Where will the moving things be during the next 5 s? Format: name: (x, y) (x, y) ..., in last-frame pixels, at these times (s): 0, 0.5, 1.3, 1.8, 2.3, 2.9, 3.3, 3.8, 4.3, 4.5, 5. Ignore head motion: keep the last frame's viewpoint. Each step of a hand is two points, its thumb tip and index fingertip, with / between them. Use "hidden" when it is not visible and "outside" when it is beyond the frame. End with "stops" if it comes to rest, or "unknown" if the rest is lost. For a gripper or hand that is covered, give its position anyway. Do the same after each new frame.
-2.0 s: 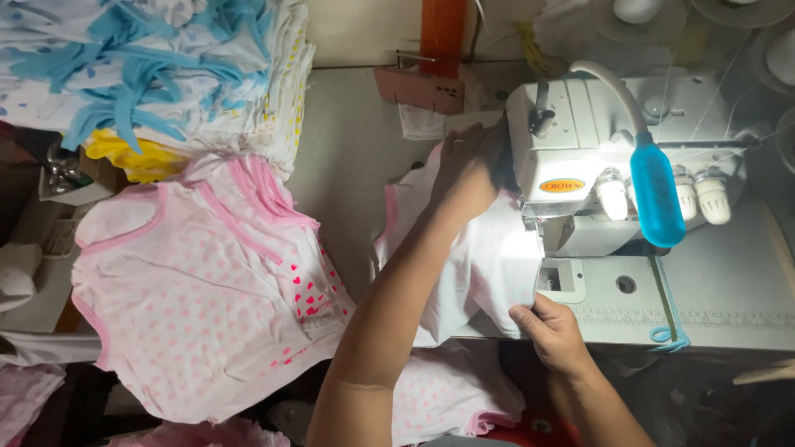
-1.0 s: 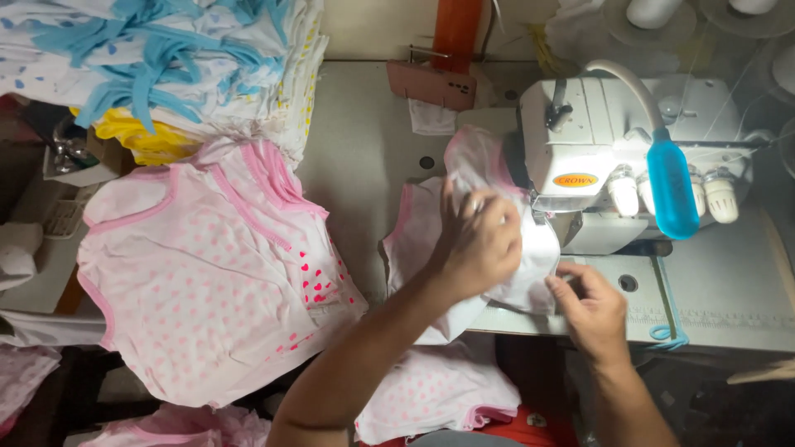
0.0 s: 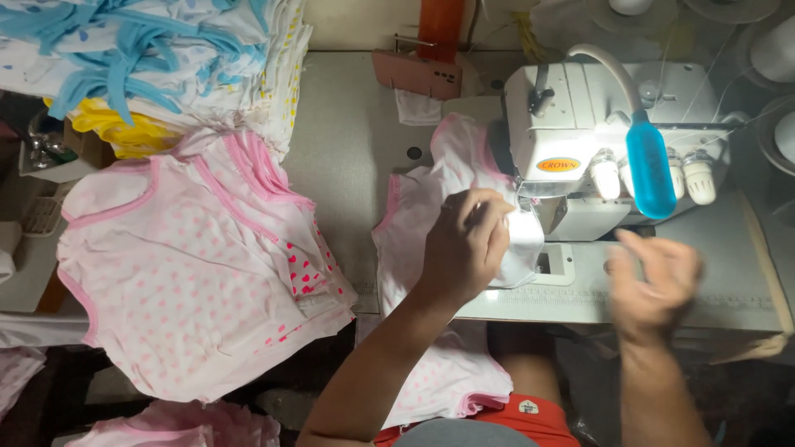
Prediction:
white baby vest with pink trim and hearts: (453, 217) (447, 211) (452, 216) (458, 237) (453, 238) (457, 234) (456, 210) (451, 154) (414, 124) (428, 264) (443, 256)
left hand: (493, 222)/(506, 213) (483, 207)/(493, 201) (477, 211)/(490, 212) (549, 348)/(536, 323) (513, 330)/(514, 330) (530, 337)/(533, 341) (504, 232)/(507, 205) (441, 120)/(441, 111) (363, 113)/(355, 92) (351, 228)/(370, 236) (486, 221)/(501, 205)
right hand: (621, 247)/(629, 235) (531, 210)/(533, 210) (540, 259)/(555, 246) (554, 309)/(544, 317) (529, 296)/(518, 291) (537, 349)/(548, 307) (521, 313)/(519, 299) (534, 251)/(521, 227) (510, 292)/(510, 273) (542, 288)/(530, 279) (499, 290)/(497, 293)

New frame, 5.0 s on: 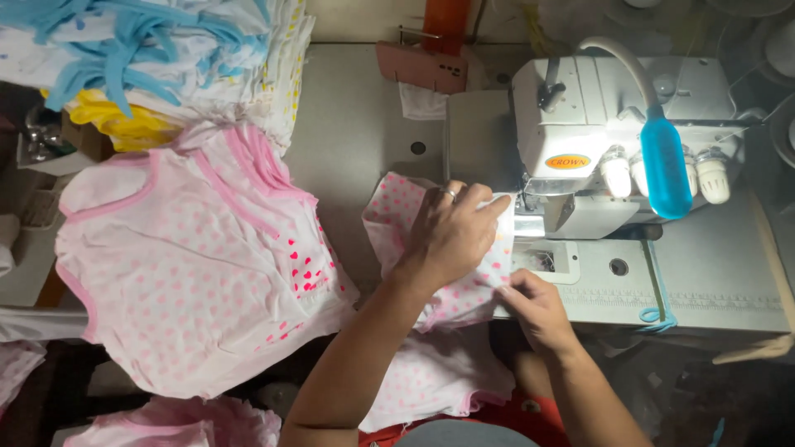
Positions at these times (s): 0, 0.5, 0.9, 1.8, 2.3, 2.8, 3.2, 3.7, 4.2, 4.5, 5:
white baby vest with pink trim and hearts: (447, 255) (473, 271) (463, 233) (506, 372) (432, 365) (416, 380) (420, 370) stops
white baby vest with pink trim and hearts: (189, 273) (189, 273) (189, 273) (189, 273) (189, 273) (189, 273) (189, 277) (184, 282) (180, 280) (175, 282) (185, 278)
left hand: (493, 220)/(508, 204) (503, 199)/(512, 189) (489, 159)/(503, 123) (473, 356)/(487, 308) (373, 426)/(387, 419) outside (266, 226)/(267, 220) (224, 252)/(221, 246) (212, 260)/(214, 256) stops
right hand: (504, 289)/(502, 292) (535, 291)/(535, 278) (517, 253)/(517, 230) (567, 375)/(545, 342) (440, 422)/(450, 425) (353, 375)/(352, 367) (288, 316)/(285, 305) (283, 306)/(283, 293) (212, 225)/(223, 214) (222, 239)/(221, 226) (235, 224)/(238, 199)

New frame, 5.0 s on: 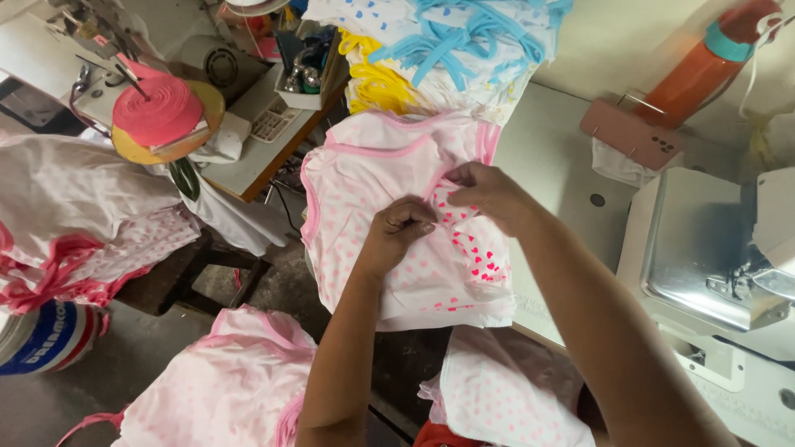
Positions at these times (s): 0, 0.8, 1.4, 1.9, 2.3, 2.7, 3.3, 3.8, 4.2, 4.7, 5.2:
white baby vest with pink trim and hearts: (391, 226) (422, 231) (432, 228) (606, 310) (626, 322) (631, 315) (643, 306) (629, 300) (626, 299) (634, 296) (653, 275)
left hand: (436, 225)/(437, 221) (482, 179)/(477, 178) (488, 189)/(481, 187) (761, 310)/(741, 293) (711, 316)/(707, 301) (713, 304)/(709, 307) (729, 280)/(706, 278) (710, 254)/(731, 191) (698, 233)/(713, 214) (738, 261)/(720, 228) (716, 315)/(702, 312)
right hand: (447, 200)/(449, 181) (485, 194)/(472, 180) (489, 204)/(482, 209) (650, 406)/(648, 397) (667, 354)/(670, 343) (674, 365)/(665, 375) (693, 350)/(681, 349) (666, 358)/(660, 356) (667, 358)/(659, 351) (672, 349)/(663, 344) (726, 321)/(731, 307)

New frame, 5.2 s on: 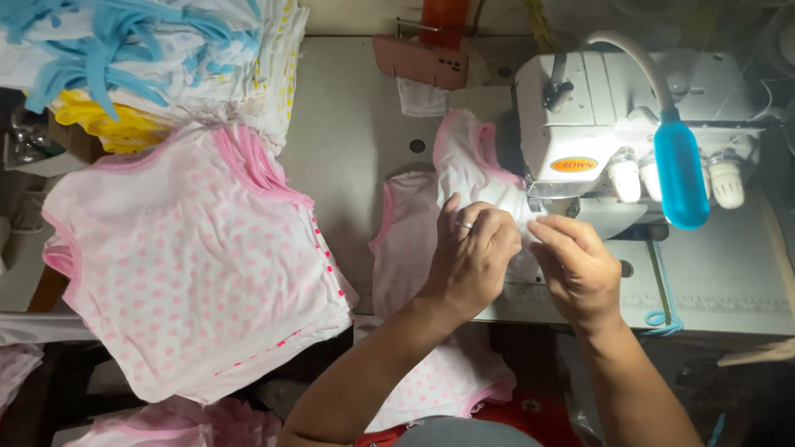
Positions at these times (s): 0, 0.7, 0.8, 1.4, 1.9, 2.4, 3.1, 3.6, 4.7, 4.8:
white baby vest with pink trim and hearts: (453, 223) (452, 213) (450, 213) (452, 217) (455, 215) (455, 219) (463, 239) (462, 237) (462, 153) (456, 152)
left hand: (519, 240)/(508, 240) (463, 201)/(483, 178) (467, 200)/(486, 181) (478, 183)/(493, 169) (503, 215)/(501, 223) (488, 203)/(499, 203) (531, 336)/(530, 330) (526, 340)/(542, 345) (475, 133)/(480, 107) (437, 112)/(435, 102)
right hand: (532, 239)/(528, 226) (514, 200)/(517, 196) (516, 206)/(516, 208) (586, 227)/(582, 221) (527, 219)/(523, 213) (561, 228)/(554, 226) (574, 298)/(534, 311) (550, 351)/(573, 300) (545, 236)/(540, 218) (551, 250)/(555, 224)

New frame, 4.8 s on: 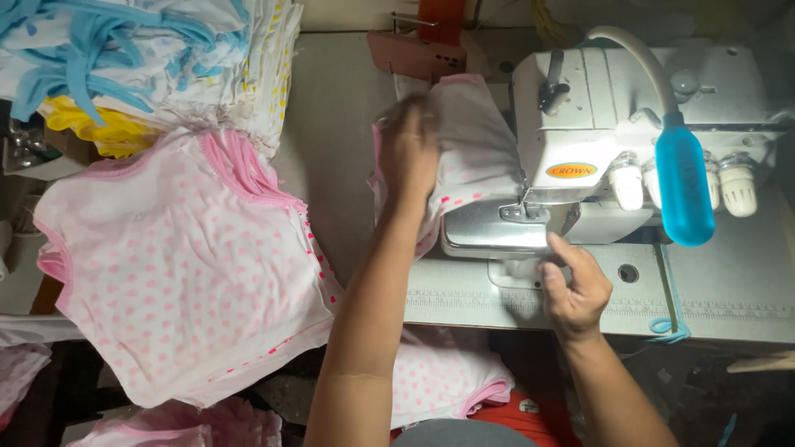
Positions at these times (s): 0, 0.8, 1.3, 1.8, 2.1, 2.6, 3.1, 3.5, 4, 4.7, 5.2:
white baby vest with pink trim and hearts: (453, 155) (450, 255) (450, 264) (476, 272) (472, 275) (459, 220) (574, 301) (483, 321) (421, 365) (429, 372) (429, 372)
left hand: (432, 115)/(430, 103) (432, 217)/(436, 213) (499, 232)/(516, 208) (506, 218)/(512, 191) (509, 209)/(517, 187) (470, 143)/(472, 101) (534, 301)/(540, 265) (342, 347)/(367, 317) (319, 392)/(337, 389) (274, 207)/(273, 200) (259, 216)/(252, 208)
right hand: (550, 260)/(555, 233) (515, 278)/(500, 265) (519, 308)/(526, 279) (542, 304)/(562, 271) (535, 302)/(541, 284) (487, 256)/(488, 231) (651, 274)/(662, 273) (588, 360)/(585, 354) (471, 418)/(466, 405) (313, 224)/(316, 212) (316, 196)/(317, 197)

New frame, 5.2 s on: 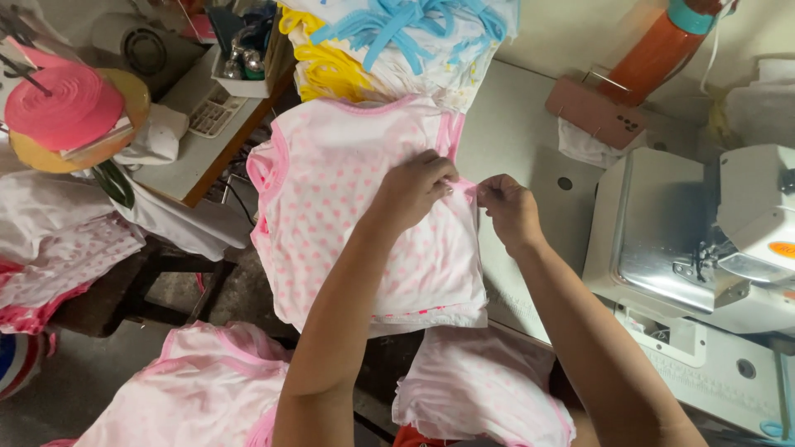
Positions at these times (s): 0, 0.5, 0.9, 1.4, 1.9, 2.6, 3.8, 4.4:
white baby vest with pink trim and hearts: (370, 214) (365, 215) (366, 216) (376, 225) (389, 224) (586, 294) (610, 288) (613, 276)
left hand: (448, 190)/(449, 181) (423, 202)/(424, 197) (424, 201)/(424, 192) (447, 200)/(443, 195) (459, 193)/(456, 174) (705, 279)/(697, 269) (688, 270)/(681, 277) (684, 230)/(669, 204)
right hand: (484, 192)/(481, 193) (462, 204)/(473, 173) (446, 203)/(454, 195) (454, 206)/(451, 206) (460, 204)/(451, 199) (624, 393)/(617, 377) (650, 342)/(637, 344) (651, 320)/(640, 317)

